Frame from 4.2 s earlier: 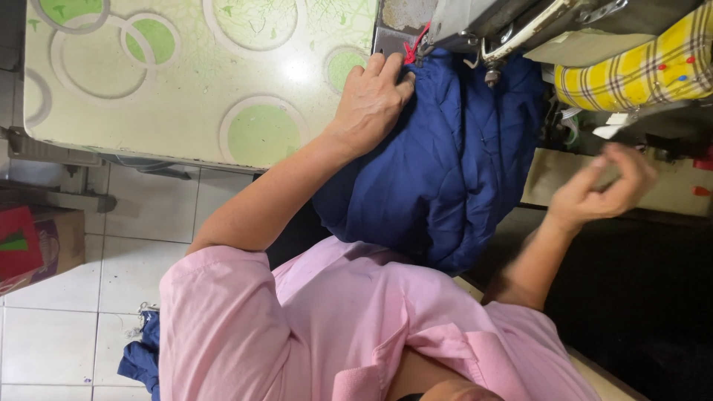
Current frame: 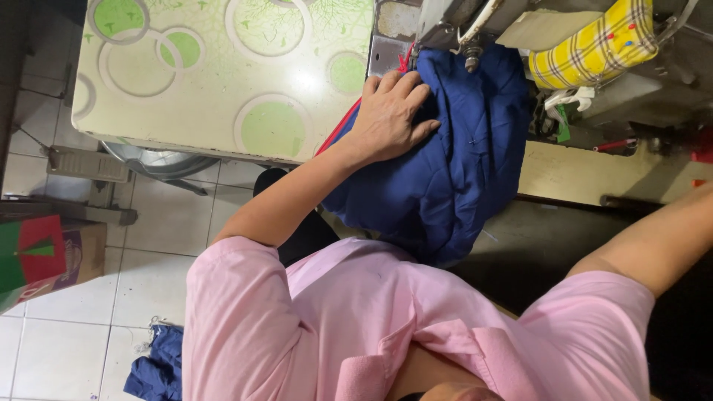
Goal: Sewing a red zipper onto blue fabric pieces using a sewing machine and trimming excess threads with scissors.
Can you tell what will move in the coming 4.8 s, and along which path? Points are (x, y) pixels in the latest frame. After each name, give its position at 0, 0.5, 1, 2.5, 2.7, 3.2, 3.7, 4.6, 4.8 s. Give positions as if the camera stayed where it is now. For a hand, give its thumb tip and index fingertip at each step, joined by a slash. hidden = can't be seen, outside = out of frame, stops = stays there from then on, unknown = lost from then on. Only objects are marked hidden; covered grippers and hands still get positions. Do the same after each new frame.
blue fabric cover with red zipper: (446, 156) (443, 157) (442, 159) (411, 188) (402, 182) (399, 189) (393, 188) (401, 193) (409, 201)
scissors with pink-wrapped handle: hidden hidden hidden (499, 91) (499, 91) (499, 91) (499, 91) (475, 85) (471, 84)
left hand: (439, 125)/(422, 98) (437, 119)/(423, 88) (432, 126)/(421, 95) (372, 153)/(392, 141) (374, 147)/(392, 140) (378, 142)/(388, 137) (280, 180)/(287, 155) (504, 99)/(517, 91) (498, 105)/(508, 92)

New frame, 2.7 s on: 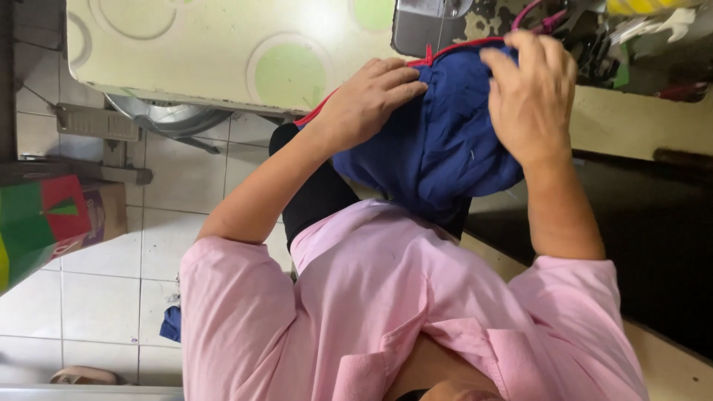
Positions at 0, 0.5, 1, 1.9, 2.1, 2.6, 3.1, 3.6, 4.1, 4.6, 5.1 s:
blue fabric cover with red zipper: (435, 134) (430, 142) (422, 141) (428, 147) (438, 156) (411, 167) (423, 143) (421, 140) stops
scissors with pink-wrapped handle: (548, 21) (548, 21) (548, 21) (521, 16) (516, 15) (525, 48) (359, 71) (368, 60) (366, 55) (369, 56) (348, 29)
left hand: (404, 94)/(424, 85) (410, 87)/(422, 80) (325, 120)/(331, 88) (555, 34)/(571, 23) (547, 41)/(560, 26) (484, 80)/(511, 82) (287, 100)/(312, 97) (313, 89)/(328, 79) (300, 90)/(322, 74) (302, 85)/(329, 73) (270, 59)/(304, 46)
right hand: (499, 80)/(484, 56) (439, 43)/(436, 42) (442, 44)/(448, 50) (431, 54)/(434, 49) (442, 53)/(448, 60) (441, 54)/(438, 66) (439, 40)/(445, 44) (437, 38)/(447, 43) (437, 39)/(448, 43) (446, 30)/(456, 38) (428, 77)/(436, 60)

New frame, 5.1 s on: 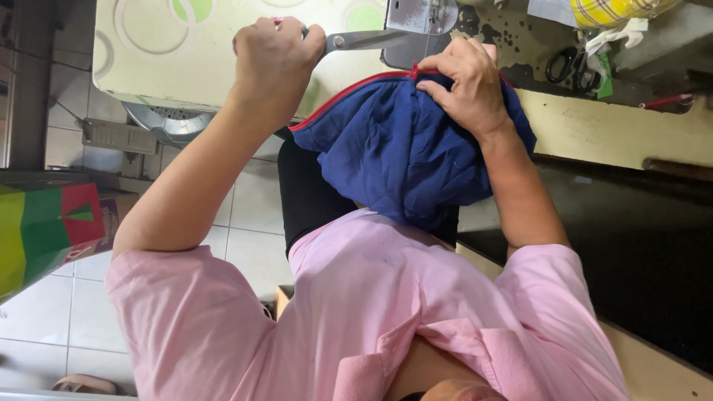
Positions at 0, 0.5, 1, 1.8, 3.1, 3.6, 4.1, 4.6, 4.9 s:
blue fabric cover with red zipper: (407, 145) (412, 151) (412, 149) (410, 160) (170, 132) (292, 116) (300, 124) (306, 126) (307, 129)
scissors with pink-wrapped handle: (338, 42) (357, 44) (366, 46) (374, 48) (492, 88) stops
left hand: (267, 70)/(297, 57) (318, 39)/(343, 28) (324, 45)/(356, 32) (321, 72)/(337, 70) (42, 74)/(45, 63) (394, 16)/outside (409, 26)/(444, 4) (418, 27)/(423, 28) (413, 18)/(416, 23)
right hand: (414, 86)/(421, 70) (435, 79)/(446, 86) (431, 81)/(447, 85) (447, 107)/(455, 108) (468, 52)/(484, 50) (447, 24)/(455, 25) (455, 31)/(450, 33) (448, 34)/(448, 31) outside/(479, 9)

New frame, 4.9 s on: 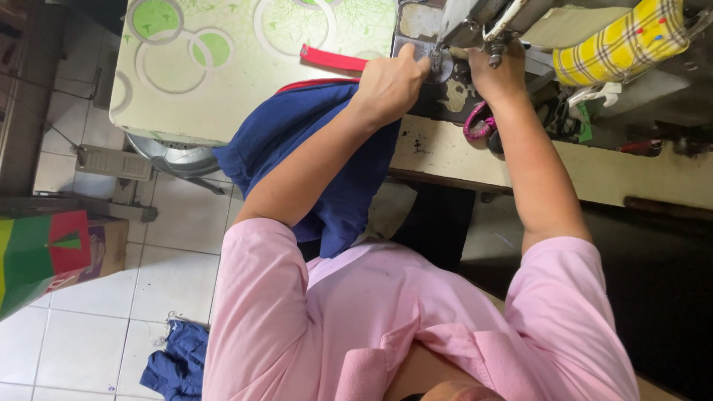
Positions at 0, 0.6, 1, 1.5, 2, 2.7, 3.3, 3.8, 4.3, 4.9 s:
blue fabric cover with red zipper: (312, 162) (333, 207) (336, 219) (291, 231) (305, 207) (298, 216) (306, 217) (304, 249) (305, 272) (275, 306)
left hand: (414, 66)/(416, 70) (394, 159)/(388, 140) (380, 178)/(384, 144) (235, 174)/(221, 171) (267, 167)/(268, 147) (198, 224)/(178, 217) (236, 179)/(232, 155) (355, 204)/(343, 182) (360, 216)/(339, 205) (342, 268)/(294, 211)
right hand: (473, 46)/(472, 60) (399, 142)/(394, 128) (410, 148)/(406, 130) (353, 187)/(341, 181) (379, 118)/(364, 101) (401, 149)/(390, 127) (396, 164)/(387, 147) (368, 191)/(371, 179) (365, 204)/(377, 214) (332, 216)/(331, 227)

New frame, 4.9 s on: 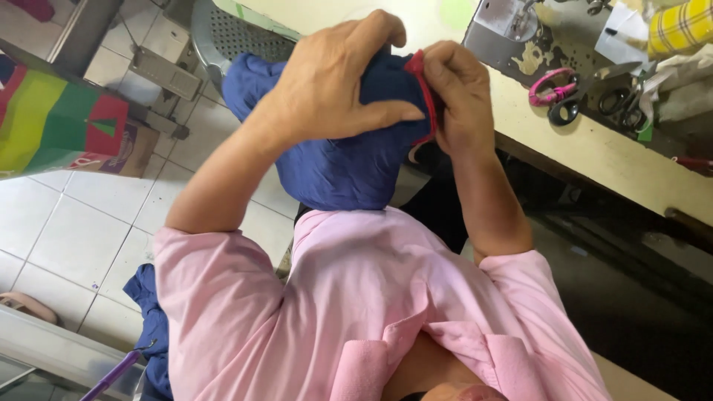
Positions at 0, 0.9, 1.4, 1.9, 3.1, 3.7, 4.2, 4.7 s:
blue fabric cover with red zipper: (340, 145) (335, 85) (318, 85) (325, 132) (327, 126) (345, 129) (349, 155) (357, 170)
right hand: (429, 58)/(418, 80) (452, 34)/(458, 57) (471, 37)/(475, 64) (439, 80)/(429, 86) (434, 123)/(436, 82) (456, 92)/(465, 83) (466, 144)/(471, 154) (512, 173)/(514, 179)

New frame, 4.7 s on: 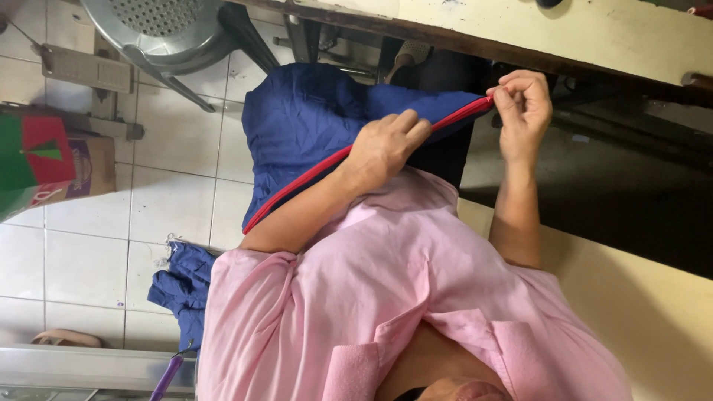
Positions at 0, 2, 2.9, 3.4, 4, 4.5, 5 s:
blue fabric cover with red zipper: (323, 134) hidden outside outside outside outside outside
left hand: (414, 136)/(419, 134) outside outside outside outside outside outside
right hand: (499, 87)/(502, 95) outside (467, 29)/outside outside outside outside outside

